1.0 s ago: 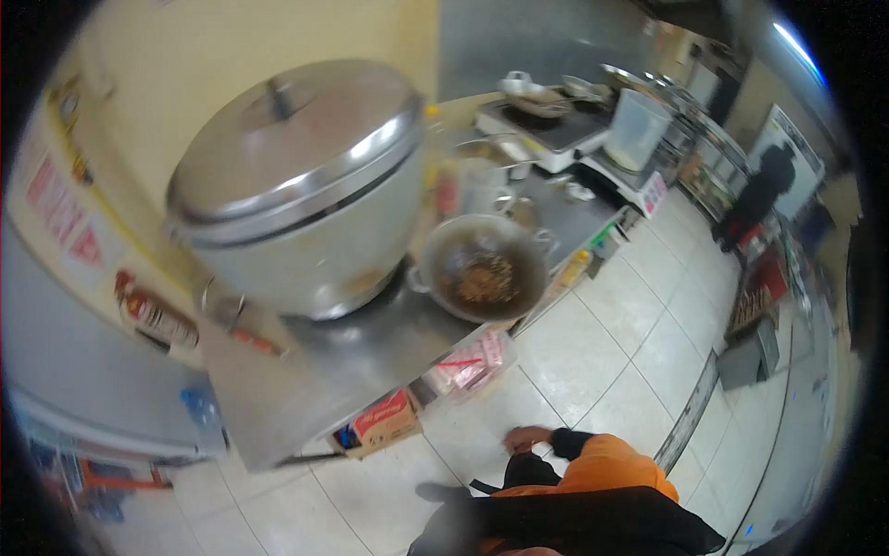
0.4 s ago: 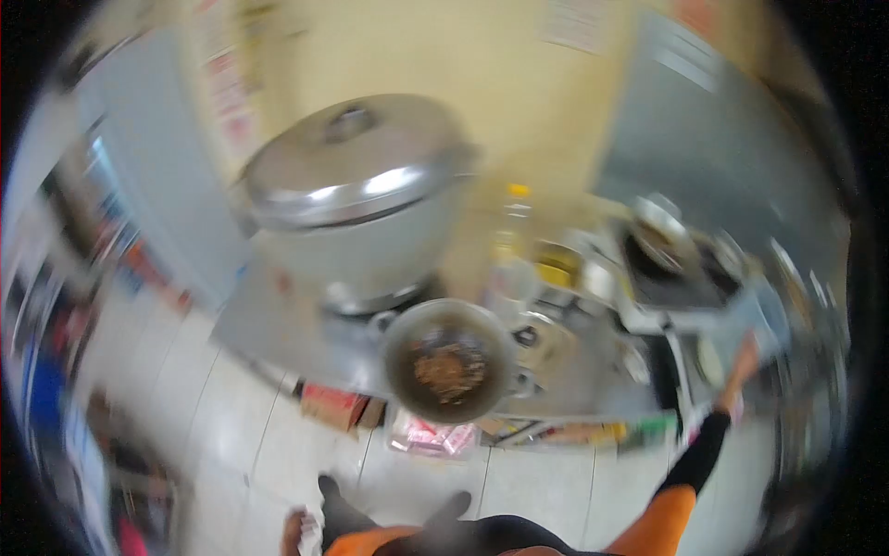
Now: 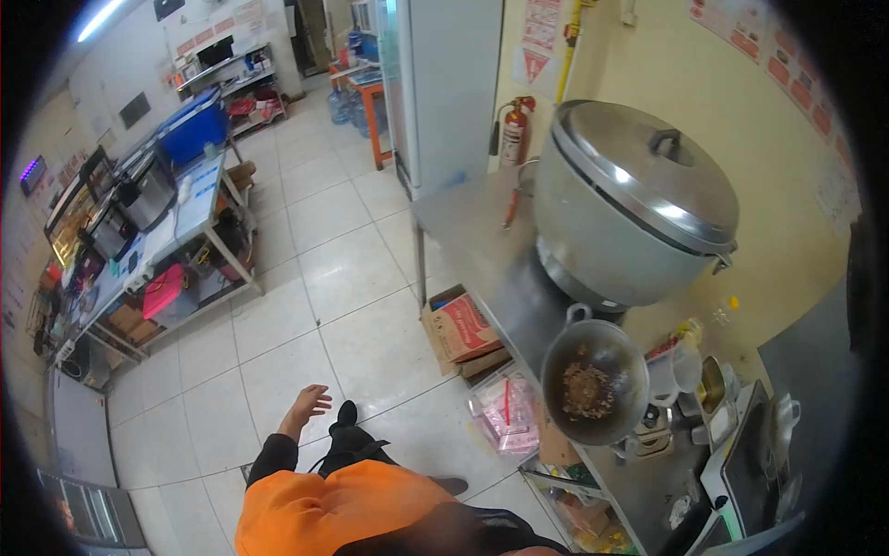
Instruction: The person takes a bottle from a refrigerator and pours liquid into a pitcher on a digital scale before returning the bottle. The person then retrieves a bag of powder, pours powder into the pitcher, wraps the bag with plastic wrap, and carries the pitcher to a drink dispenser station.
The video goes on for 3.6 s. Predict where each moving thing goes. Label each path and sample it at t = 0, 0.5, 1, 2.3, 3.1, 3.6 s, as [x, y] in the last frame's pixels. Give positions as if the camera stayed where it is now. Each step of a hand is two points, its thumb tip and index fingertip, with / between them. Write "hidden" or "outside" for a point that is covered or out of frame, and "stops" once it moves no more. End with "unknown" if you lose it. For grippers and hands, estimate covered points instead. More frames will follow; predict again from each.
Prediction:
large translucent plastic pitcher: [684, 521] [400, 312] [235, 188] [264, 78] [298, 49] [323, 40]
left hand: [325, 388]/[328, 388] [216, 310]/[239, 314] [239, 184]/[251, 189] [260, 81]/[259, 83] [290, 47]/[288, 49] [315, 39]/[313, 41]
right hand: [762, 541]/[768, 537] [508, 398]/[514, 375] [242, 194]/[244, 193] [305, 106]/[308, 107] [320, 58]/[322, 56] [337, 56]/[339, 54]

